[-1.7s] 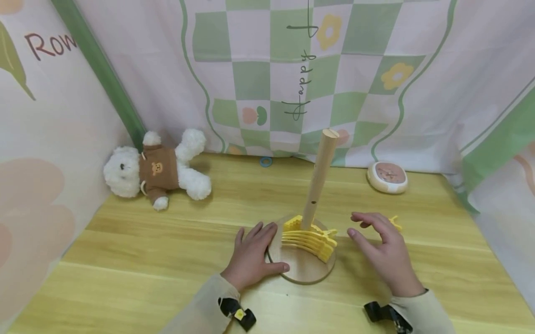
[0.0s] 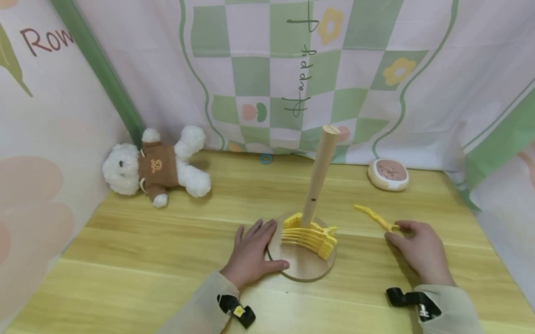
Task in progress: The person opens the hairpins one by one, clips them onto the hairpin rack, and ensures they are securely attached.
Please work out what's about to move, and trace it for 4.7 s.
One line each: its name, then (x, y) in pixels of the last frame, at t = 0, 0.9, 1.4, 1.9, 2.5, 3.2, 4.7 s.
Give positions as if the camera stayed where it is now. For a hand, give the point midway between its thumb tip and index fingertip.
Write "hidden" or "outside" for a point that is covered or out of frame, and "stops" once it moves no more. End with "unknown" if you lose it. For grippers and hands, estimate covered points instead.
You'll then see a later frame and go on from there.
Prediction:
yellow hair clip: (377, 218) (366, 207) (353, 214) (344, 221) (337, 225) (331, 226) (323, 226)
right hand: (401, 225) (393, 220) (382, 228) (373, 236) (366, 240) (360, 241) (353, 235)

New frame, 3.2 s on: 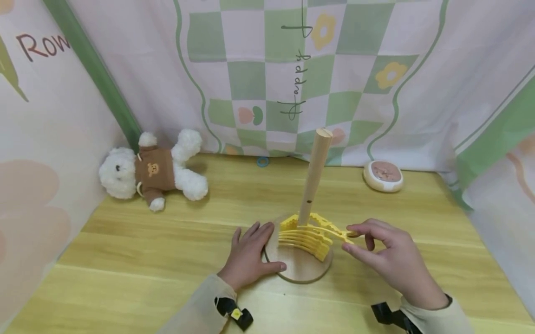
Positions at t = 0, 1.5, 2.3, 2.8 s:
yellow hair clip: (324, 226) (316, 226) (310, 225) (308, 225)
right hand: (356, 241) (348, 235) (338, 233) (336, 233)

